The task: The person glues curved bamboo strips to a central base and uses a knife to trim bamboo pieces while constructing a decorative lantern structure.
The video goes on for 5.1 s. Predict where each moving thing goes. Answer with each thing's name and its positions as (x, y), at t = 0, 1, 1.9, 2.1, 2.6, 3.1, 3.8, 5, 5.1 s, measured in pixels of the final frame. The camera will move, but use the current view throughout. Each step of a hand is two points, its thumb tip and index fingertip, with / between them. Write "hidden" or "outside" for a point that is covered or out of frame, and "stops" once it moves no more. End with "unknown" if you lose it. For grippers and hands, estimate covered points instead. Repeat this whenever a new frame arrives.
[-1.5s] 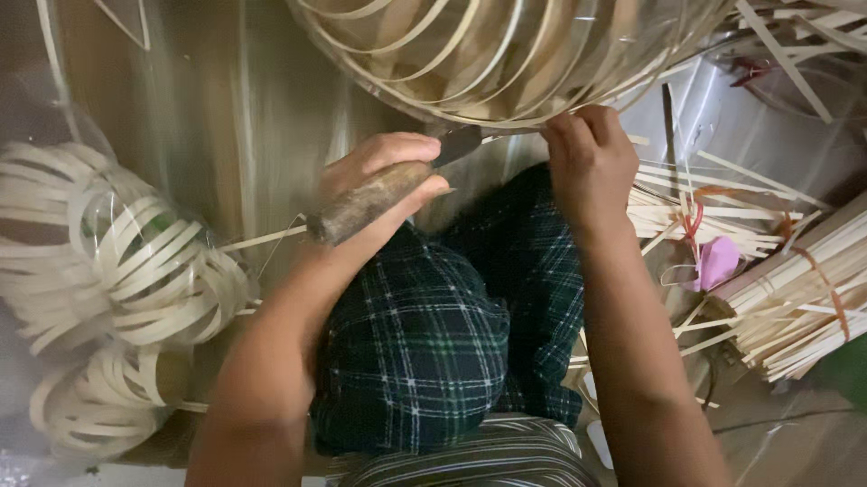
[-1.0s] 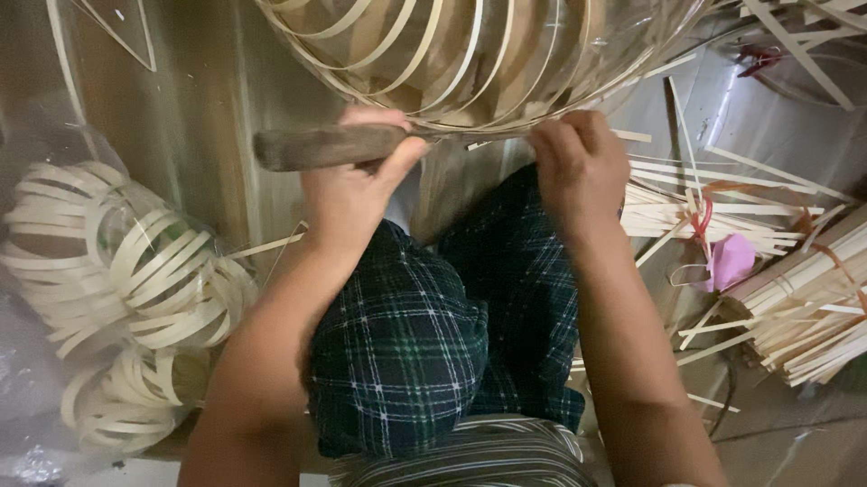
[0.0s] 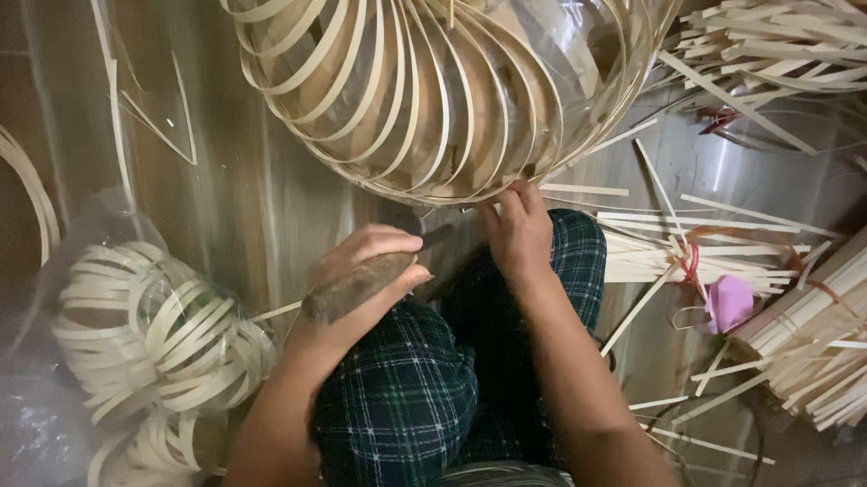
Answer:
round bamboo lantern frame on mold: (447, 68) (466, 0) (468, 35) (473, 50) outside outside outside outside (412, 8)
wooden-handled knife: (377, 275) (622, 249) (644, 254) (644, 254) (644, 254) (644, 254) hidden hidden hidden
left hand: (428, 274)/(414, 246) (405, 220)/(415, 209) (314, 206)/(319, 198) (298, 188)/(269, 166) (400, 28)/outside outside outside (393, 98)/(375, 66) (428, 143)/(401, 82)
right hand: (484, 204)/(495, 186) (620, 279)/(633, 271) (544, 228)/(531, 215) (546, 252)/(533, 245) (573, 138)/(580, 97) (403, 55)/outside (421, 74)/outside (429, 64)/(441, 20) (435, 62)/(448, 25)

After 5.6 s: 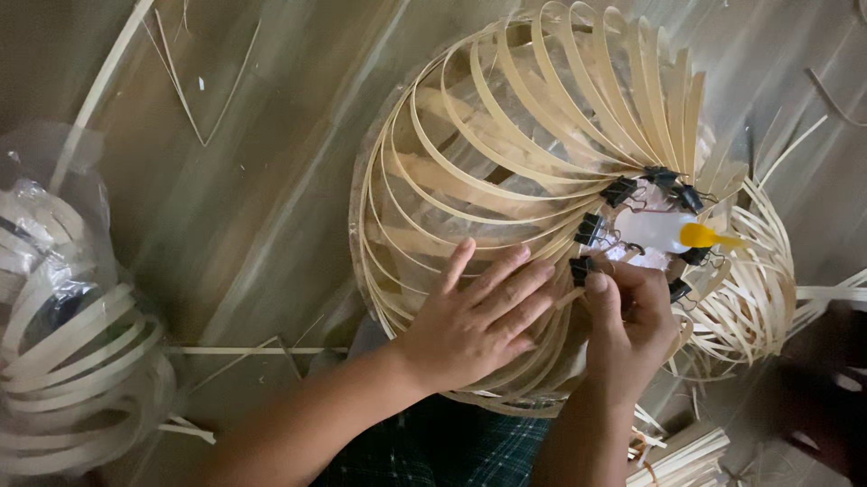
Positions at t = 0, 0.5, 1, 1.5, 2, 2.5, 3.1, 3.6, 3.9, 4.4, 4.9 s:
round bamboo lantern frame on mold: (555, 216) (563, 220) (575, 224) (559, 214) (570, 218) (616, 235) (634, 242) (628, 236) (631, 231) (618, 229) (586, 232)
black binder clip: (589, 229) (589, 229) (589, 229) (588, 233) (611, 310) (641, 375) (644, 379) (640, 369) (636, 360) (628, 358) (623, 360)
left hand: (534, 351)/(553, 293) (529, 349)/(539, 292) (533, 327)/(543, 273) (531, 332)/(546, 274) (535, 327)/(552, 271) (554, 319)/(568, 253) (582, 283)/(593, 224) (574, 291)/(584, 233) (567, 298)/(580, 244) (569, 292)/(581, 232) (580, 282)/(589, 231)
right hand: (598, 279)/(604, 268) (585, 279)/(600, 273) (583, 268)/(612, 253) (616, 234)/(613, 249) (628, 329)/(626, 319) (657, 391)/(661, 373) (653, 393)/(664, 380) (650, 382)/(658, 370) (646, 374)/(654, 360) (639, 372)/(647, 359) (635, 373)/(639, 364)

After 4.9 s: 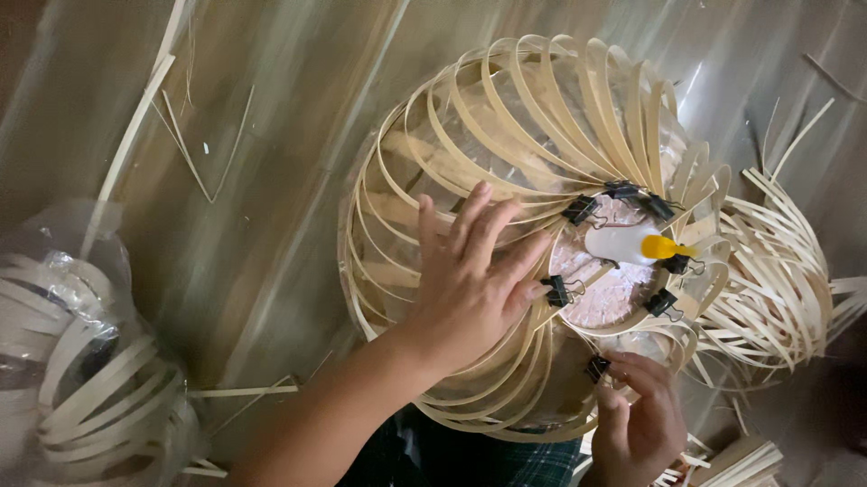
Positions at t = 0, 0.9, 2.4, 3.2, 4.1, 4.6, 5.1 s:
round bamboo lantern frame on mold: (542, 241) (508, 257) (508, 248) (503, 253) (537, 248) (553, 248) (531, 249)
black binder clip: (596, 367) (602, 332) (584, 249) (588, 280) (662, 407) (675, 392) (729, 392)
left hand: (541, 291)/(543, 239) (530, 286)/(548, 234) (541, 276)/(547, 236) (449, 295)/(447, 256) (375, 260)/(371, 234) (364, 314)/(360, 281) (369, 357)/(364, 323)
right hand: (606, 378)/(612, 369) (618, 348)/(624, 334) (592, 272)/(603, 265) (595, 285)/(598, 282) (663, 404)/(660, 390) (690, 393)/(680, 379) (747, 401)/(743, 396)

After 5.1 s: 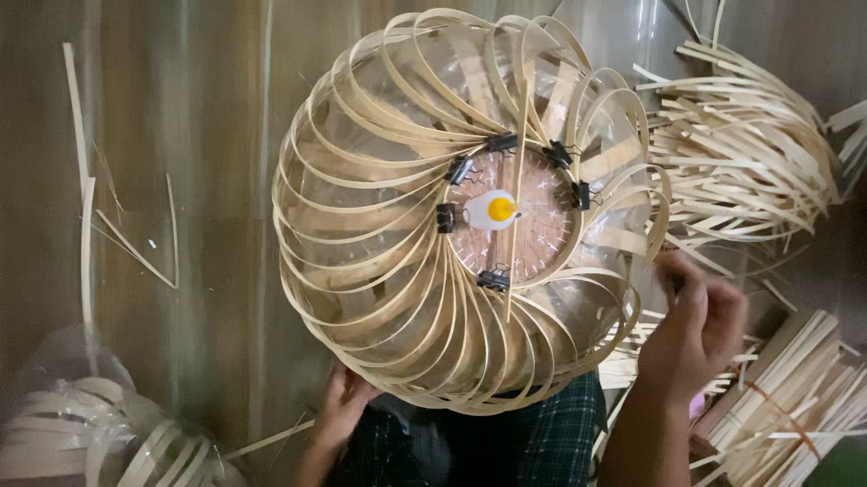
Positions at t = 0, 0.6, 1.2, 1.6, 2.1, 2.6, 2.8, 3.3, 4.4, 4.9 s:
round bamboo lantern frame on mold: (474, 211) (472, 203) (462, 208) (467, 209) (462, 216) (462, 216) (463, 216) (469, 240) (466, 197) (461, 203)
left hand: (366, 376)/(356, 346) (358, 376)/(358, 353) (353, 375)/(353, 350) (352, 372)/(350, 345) (349, 379)/(345, 351) (343, 382)/(343, 356) (347, 378)/(345, 353) (351, 366)/(341, 334) (353, 359)/(347, 331) (350, 368)/(349, 343)
right hand: (693, 284)/(688, 280) (476, 394)/(483, 381) (445, 363)/(447, 353) (436, 345)/(440, 334) (470, 380)/(476, 368) (485, 420)/(490, 403) (488, 443)/(490, 432) (465, 473)/(465, 465) (497, 399)/(495, 393) (491, 378)/(491, 366)

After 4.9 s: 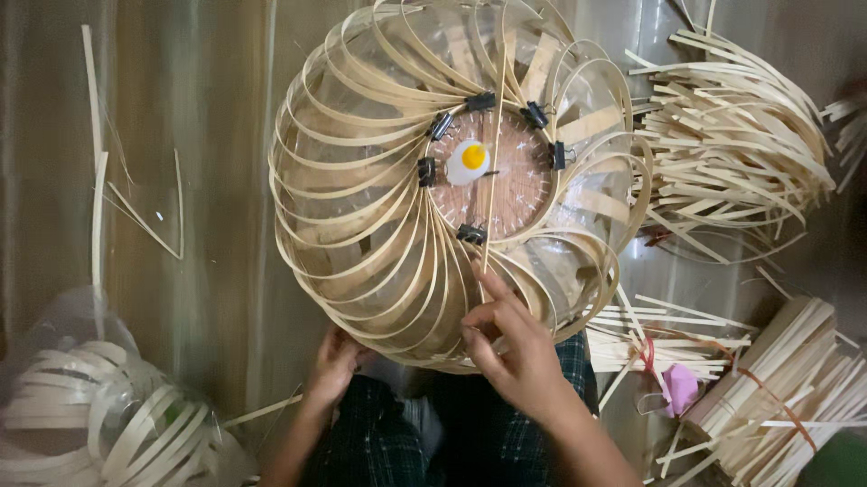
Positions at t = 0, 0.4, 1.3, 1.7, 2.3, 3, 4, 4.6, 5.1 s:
round bamboo lantern frame on mold: (463, 179) (468, 179) (476, 185) (472, 179) (481, 169) (457, 179) (449, 203) (446, 207) (455, 206)
black binder clip: hidden hidden hidden (493, 312) (534, 339) (579, 343) hidden hidden hidden
left hand: (354, 336)/(355, 314) (354, 336)/(352, 320) (354, 331)/(350, 305) (355, 333)/(347, 307) (358, 325)/(348, 300) (357, 336)/(355, 311) (472, 338)/(473, 281) (476, 333)/(472, 280) (471, 343)/(467, 280)
right hand: (473, 335)/(473, 323) (482, 333)/(478, 320) (446, 339)/(452, 332) (500, 305)/(503, 299) (543, 343)/(544, 333) (593, 333)/(590, 327) (597, 351)/(590, 359) (567, 379)/(554, 375) (593, 330)/(602, 329)

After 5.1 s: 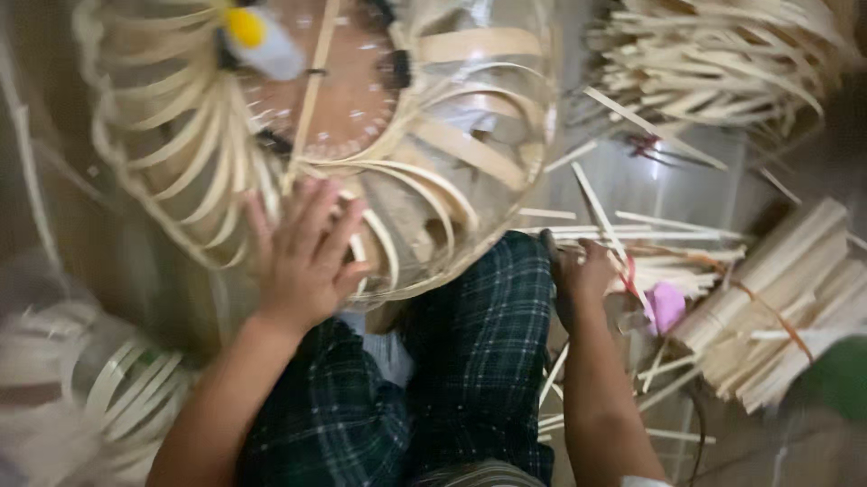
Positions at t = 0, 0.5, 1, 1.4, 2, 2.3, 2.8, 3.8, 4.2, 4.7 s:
round bamboo lantern frame on mold: (322, 108) (339, 105) (322, 96) (297, 90) (279, 93) (319, 92) (333, 96) (278, 120) (277, 130) (266, 125)
thin bamboo strip: (599, 214) (572, 208) (442, 183) (384, 178) (613, 121) (633, 156) (651, 189) stops
thin bamboo strip: hidden hidden hidden hidden hidden hidden hidden (583, 263) (594, 255) (556, 205)
left hand: (370, 267)/(359, 197) (384, 267)/(372, 198) (383, 257)/(369, 192) (386, 251)/(360, 184) (376, 247)/(350, 181) (380, 258)/(367, 192) (370, 263)/(348, 200) (370, 272)/(341, 213) (368, 270)/(337, 212) (364, 269)/(335, 208)
right hand: (572, 251)/(583, 249) (589, 224)/(595, 219) (496, 213)/(490, 195) (422, 200)/(406, 181) (611, 180)/(607, 168) (656, 202)/(664, 186) (600, 282)/(598, 274) (614, 282)/(604, 272) (610, 267)/(617, 251) (556, 246)/(555, 236)

